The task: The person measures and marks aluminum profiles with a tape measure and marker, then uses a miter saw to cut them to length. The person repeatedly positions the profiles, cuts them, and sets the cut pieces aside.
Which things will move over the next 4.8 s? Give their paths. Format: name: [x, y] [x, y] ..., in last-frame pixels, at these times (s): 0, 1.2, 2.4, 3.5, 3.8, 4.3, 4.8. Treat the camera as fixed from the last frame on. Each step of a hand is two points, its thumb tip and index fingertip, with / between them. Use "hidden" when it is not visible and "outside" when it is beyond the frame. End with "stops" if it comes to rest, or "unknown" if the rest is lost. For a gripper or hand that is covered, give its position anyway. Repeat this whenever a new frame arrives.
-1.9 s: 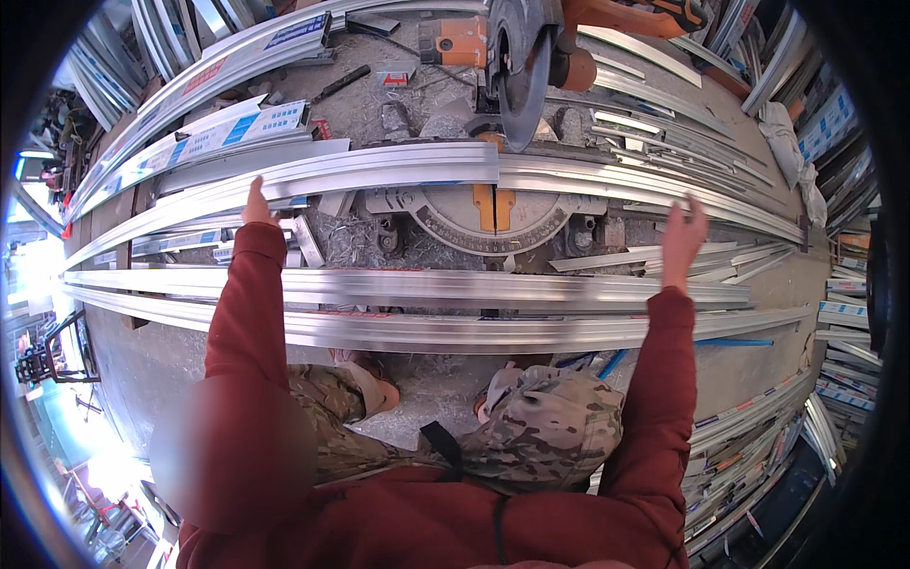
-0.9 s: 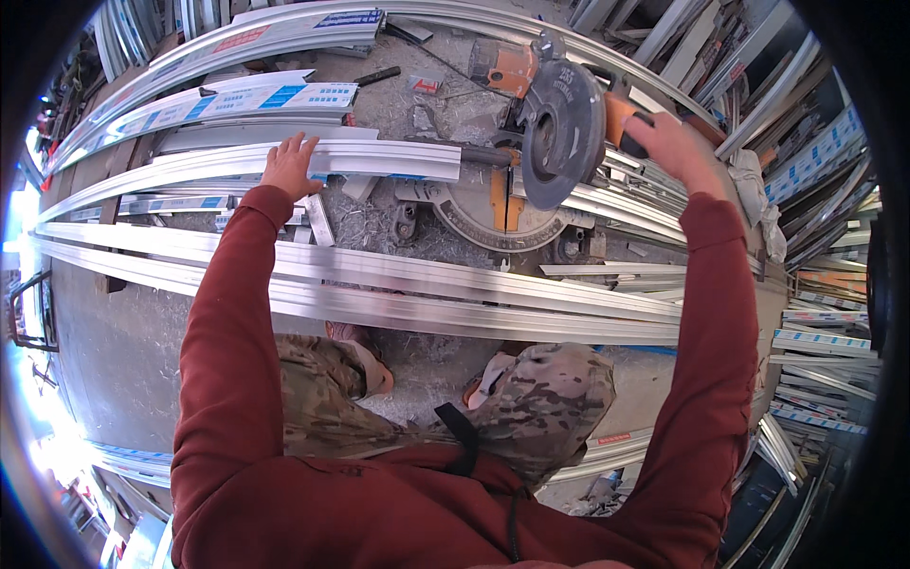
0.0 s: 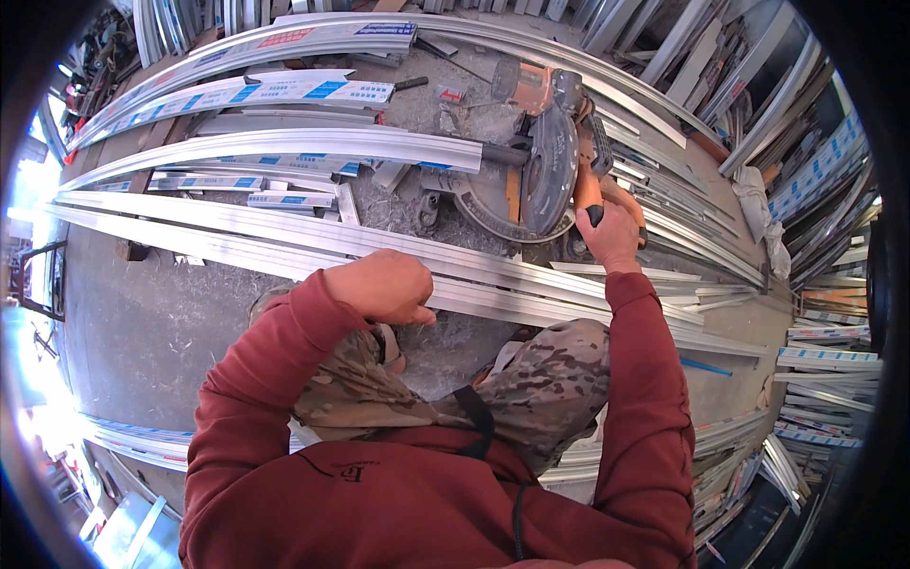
orange and grey miter saw: [552, 168] [572, 93] stops
short silver aluminum profile: [668, 230] [654, 223] [696, 317] [269, 469] outside [156, 560] [172, 441]
left hand: [428, 321]/[406, 306] [427, 328]/[403, 314] [651, 380]/[688, 329] [277, 408]/[251, 384] [205, 407]/[183, 397] [195, 443]/[194, 416] [228, 369]/[229, 386]
right hand: [580, 212]/[596, 216] [638, 207]/[640, 211] [692, 301]/[684, 304] [765, 427]/[755, 342] unknown

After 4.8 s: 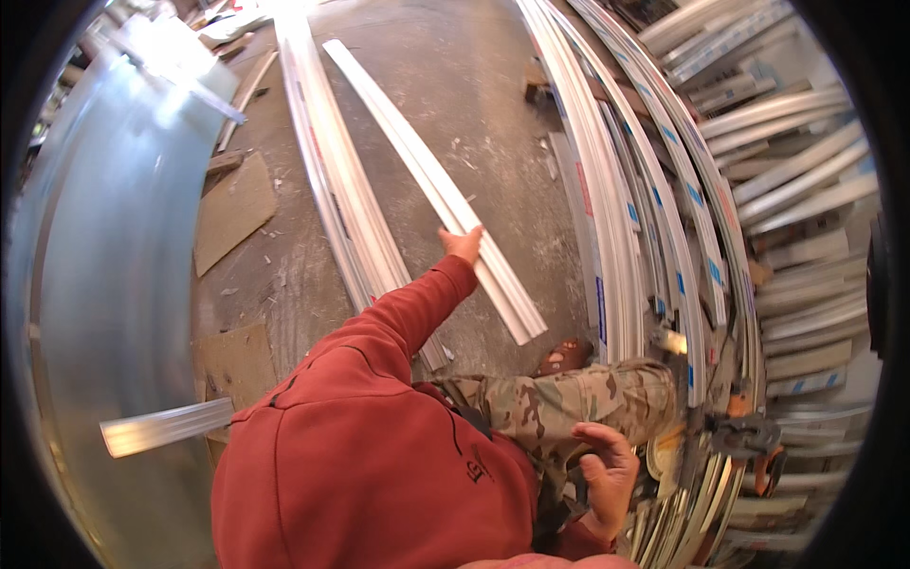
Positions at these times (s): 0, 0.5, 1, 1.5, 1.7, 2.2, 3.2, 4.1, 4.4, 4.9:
short silver aluminum profile: [434, 185] [409, 212] [520, 193] stops
long silver aluminum profile: [647, 178] [647, 178] [647, 178] [729, 288] [725, 305] [724, 352] [712, 433] [727, 442] [734, 423] [736, 409]
left hand: [475, 227]/[442, 224] [420, 273]/[411, 274] [629, 256]/[627, 235] [673, 255]/[657, 249] [659, 274]/[652, 271] [652, 357]/[629, 355] [615, 258]/[625, 251] [649, 277]/[641, 281] [655, 293]/[647, 294] [669, 306]/[660, 307]
right hand: [574, 456]/[583, 428] [620, 489]/[621, 474] [654, 561]/[648, 551] [599, 511]/[591, 517] [595, 493]/[587, 496] [643, 487]/[639, 474] [633, 548]/[631, 539] [659, 497]/[646, 505] stops

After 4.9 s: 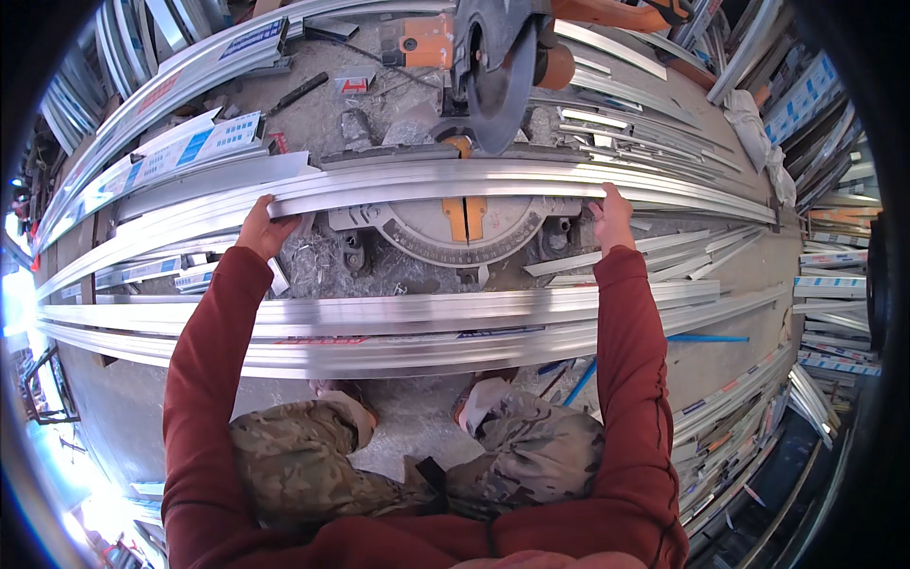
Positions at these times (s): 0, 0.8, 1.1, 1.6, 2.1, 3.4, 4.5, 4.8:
orange and grey miter saw: [498, 68] [498, 68] [498, 68] [506, 51] [505, 100] [496, 126] [494, 137] [493, 138]
long silver aluminum profile: [327, 189] [253, 207] [237, 219] [243, 207] hidden [260, 199] [253, 203] [251, 204]
left hand: [271, 195]/[280, 197] [317, 182]/[335, 196] [333, 191]/[319, 179] [354, 203]/[331, 161] unknown
right hand: [603, 182]/[606, 188] [615, 179]/[612, 184] [689, 136]/[687, 129] outside [584, 50]/[609, 74] [546, 184]/[585, 189] [542, 200]/[585, 210] [541, 205]/[583, 215]

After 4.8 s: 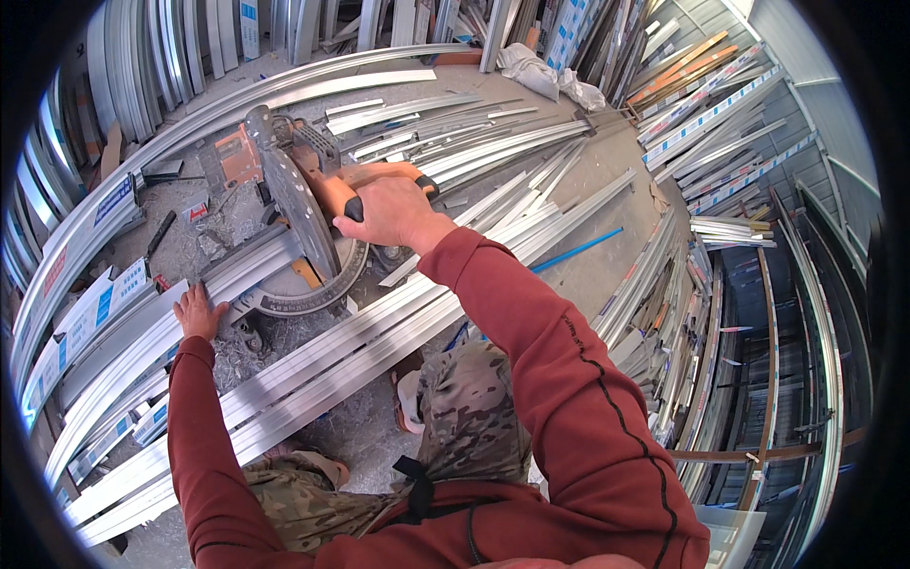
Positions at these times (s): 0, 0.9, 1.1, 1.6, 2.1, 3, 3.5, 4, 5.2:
orange and grey miter saw: [299, 202] [303, 213] [302, 211] [312, 210] [297, 190] [270, 147] stops
long silver aluminum profile: [163, 335] [159, 339] [159, 338] [142, 352] [136, 360] [135, 345] [78, 348] stops
short silver aluminum profile: hidden hidden hidden [463, 156] [463, 156] [425, 187] [471, 237] [354, 274] [341, 421]
blue marker pen: hidden hidden hidden hidden hidden [454, 342] [454, 342] [454, 342] [492, 374]
right hand: [342, 226]/[377, 216] [348, 248]/[379, 234] [351, 251]/[378, 236] [361, 259]/[382, 238] [357, 170]/[365, 164] [399, 194]/[401, 203] [384, 252]/[378, 267] [455, 367]/[454, 365] [459, 391]/[440, 388]

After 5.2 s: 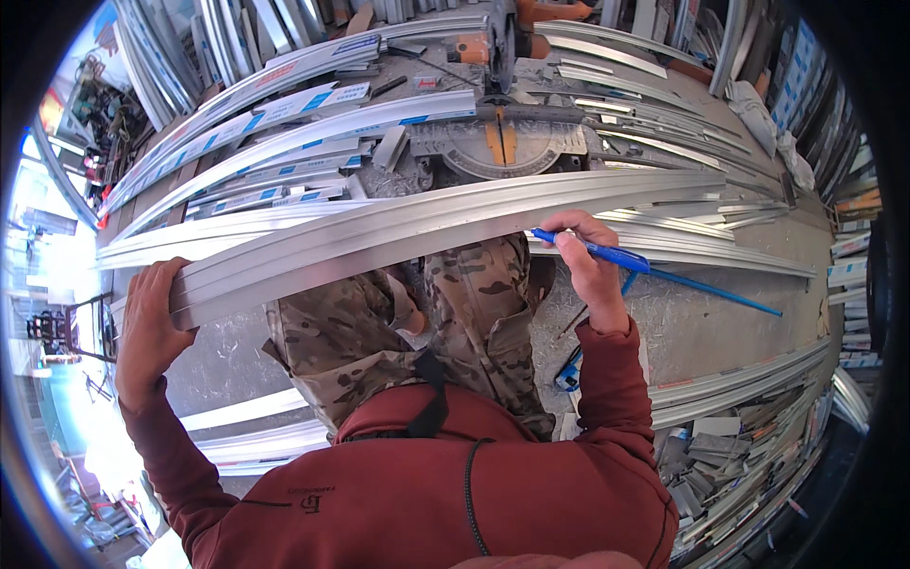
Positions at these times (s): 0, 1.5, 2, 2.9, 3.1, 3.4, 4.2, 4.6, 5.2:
short silver aluminum profile: [455, 220] [421, 231] [210, 391] [161, 447] [160, 450] [161, 438] [212, 432] [247, 402] [259, 401]
blue marker pen: [597, 252] [631, 232] hidden hidden [379, 142] [293, 139] [233, 300] [375, 217] [568, 168]
left hand: [184, 327]/[182, 264] [193, 332]/[186, 273] [207, 357]/[177, 333] [176, 395]/[181, 380] [179, 397]/[182, 388] [178, 392]/[183, 384] [282, 384]/[284, 383] [337, 381]/[337, 386] [340, 394]/[337, 391]
right hand: [561, 236]/[547, 225] [618, 217]/[605, 218] [703, 187]/[673, 177] outside [348, 89]/[344, 107] [240, 196]/[287, 131] [226, 323]/[229, 327] [361, 196]/[366, 224] [552, 151]/[515, 156]

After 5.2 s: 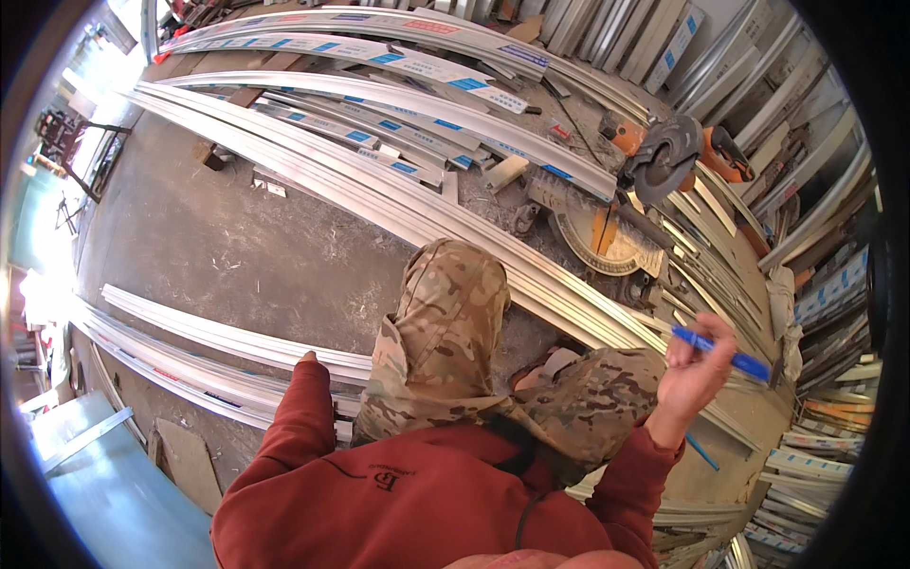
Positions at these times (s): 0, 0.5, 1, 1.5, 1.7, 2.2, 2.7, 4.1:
long silver aluminum profile: [412, 102] [412, 102] [360, 107] [344, 128] [339, 129] [350, 93] [376, 80] [402, 75]
short silver aluminum profile: [242, 343] [204, 315] stops
blue marker pen: [722, 353] [557, 180] [570, 191] [561, 239] [556, 246] [559, 202] [554, 156] [602, 317]
left hand: [316, 365]/[313, 360] [310, 327]/[294, 324] [408, 164]/[392, 160] [413, 150]/[413, 161] [410, 157]/[410, 165] [413, 112]/[415, 120] [431, 103]/[427, 111] [382, 218]/[364, 223]
right hand: [723, 338]/[692, 316] [543, 195]/[552, 167] [557, 209]/[563, 173] [545, 258]/[550, 216] [541, 264]/[546, 221] [544, 222]/[551, 177] [540, 173]/[545, 137] [588, 319]/[599, 301]

